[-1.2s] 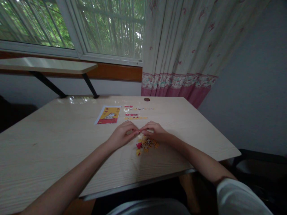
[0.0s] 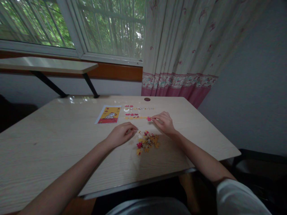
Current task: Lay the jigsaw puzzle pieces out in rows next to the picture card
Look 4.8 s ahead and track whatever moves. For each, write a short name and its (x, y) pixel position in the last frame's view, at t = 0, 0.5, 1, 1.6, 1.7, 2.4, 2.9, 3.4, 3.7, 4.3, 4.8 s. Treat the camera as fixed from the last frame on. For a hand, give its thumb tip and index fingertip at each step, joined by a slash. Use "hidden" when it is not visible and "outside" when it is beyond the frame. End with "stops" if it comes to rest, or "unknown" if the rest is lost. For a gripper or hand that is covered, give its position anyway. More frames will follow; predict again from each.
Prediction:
red puzzle piece: (149, 119) (146, 117) (141, 114) stops
plain yellow puzzle piece: hidden hidden hidden hidden hidden (140, 130) (140, 128) (146, 120) (149, 117) (151, 117) (149, 118)
right hand: (152, 120)/(151, 120) (148, 117)/(147, 117) (143, 114)/(143, 114) (145, 116)/(144, 116) (146, 121)/(144, 121) (143, 130)/(142, 131) (143, 129)/(143, 128) (148, 122)/(148, 121) (152, 118)/(151, 117) stops

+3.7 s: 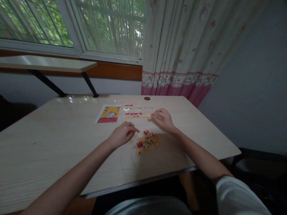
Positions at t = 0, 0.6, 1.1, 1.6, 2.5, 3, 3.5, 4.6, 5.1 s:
yellow puzzle piece: hidden hidden hidden hidden hidden hidden (145, 124) (154, 117) (156, 110)
left hand: (133, 132)/(139, 132) (133, 130)/(137, 129) (134, 130)/(135, 129) (132, 129)/(133, 129) (133, 130)/(136, 130) (138, 132)/(136, 132) (137, 132)/(136, 131) (134, 130)/(134, 132) (133, 130)/(133, 131)
right hand: (152, 117)/(151, 116) (154, 117)/(153, 116) (152, 117)/(151, 117) (147, 124)/(146, 124) (143, 132)/(141, 132) (139, 134)/(139, 129) (145, 126)/(144, 124) (155, 119)/(154, 117) (158, 110)/(159, 108)

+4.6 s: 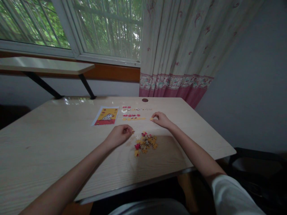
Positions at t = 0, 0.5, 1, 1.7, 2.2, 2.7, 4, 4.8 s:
yellow puzzle piece: (152, 119) (154, 112) (154, 112) (156, 109) stops
yellow puzzle piece with dark markings: (133, 132) (132, 132) (132, 132) (132, 132) (132, 132) (136, 131) (138, 133) (148, 119)
right hand: (152, 120)/(152, 118) (156, 111)/(157, 110) (156, 112)/(159, 111) (157, 109)/(157, 109) (157, 109)/(156, 109) (143, 130)/(141, 125) (140, 136)/(138, 131) (148, 123)/(148, 118)

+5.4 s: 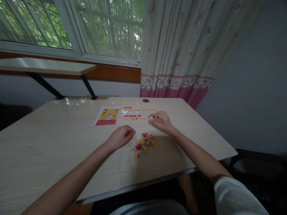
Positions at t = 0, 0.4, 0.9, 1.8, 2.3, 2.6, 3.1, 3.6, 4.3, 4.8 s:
yellow puzzle piece with red spot: hidden hidden hidden (140, 134) (140, 129) (140, 128) (138, 127) (138, 130) (153, 113) (153, 118)
left hand: (133, 134)/(135, 135) (132, 134)/(135, 136) (132, 135)/(135, 136) (138, 136)/(139, 137) (139, 130)/(138, 131) (139, 130)/(139, 131) (137, 129)/(137, 132) (137, 132)/(137, 135) (134, 136)/(133, 136) (134, 137)/(134, 136)
right hand: (150, 121)/(150, 116) (150, 121)/(150, 118) (149, 120)/(148, 119) (142, 136)/(141, 135) (141, 130)/(141, 129) (141, 129)/(142, 129) (142, 128)/(140, 127) (141, 130)/(141, 130) (155, 115)/(154, 114) (155, 118)/(154, 119)

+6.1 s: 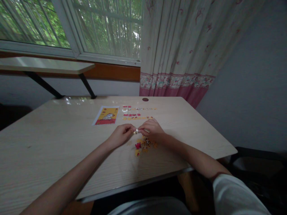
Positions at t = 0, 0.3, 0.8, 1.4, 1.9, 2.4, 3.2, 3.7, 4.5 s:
yellow and white puzzle piece: (137, 131) (137, 128) (154, 111) (159, 107) stops
left hand: (135, 130)/(136, 133) (134, 127)/(134, 132) (132, 132)/(130, 135) (132, 133)/(131, 135) (132, 133)/(130, 136) (132, 133)/(131, 136) (130, 137)/(131, 137) (132, 142)/(133, 142) (141, 136)/(139, 137)
right hand: (139, 131)/(139, 130) (143, 127)/(143, 126) (158, 113)/(157, 113) (162, 107)/(162, 107) (161, 108)/(161, 109) (161, 108)/(161, 109) (159, 113)/(159, 110) (144, 133)/(142, 133) (140, 136)/(141, 135)

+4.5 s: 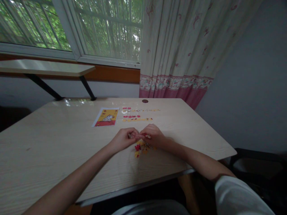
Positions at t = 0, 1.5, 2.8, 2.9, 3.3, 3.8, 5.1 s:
red and white puzzle piece: (139, 136) (139, 134) (152, 117) (152, 118) (152, 118) (142, 113) (133, 108)
left hand: (141, 137)/(138, 139) (138, 138)/(138, 132) (135, 137)/(135, 138) stops
right hand: (140, 137)/(141, 137) (142, 135)/(143, 134) (156, 119)/(155, 119) (156, 119)/(155, 120) (156, 120)/(154, 119) (144, 114)/(144, 114) (141, 110)/(141, 110)

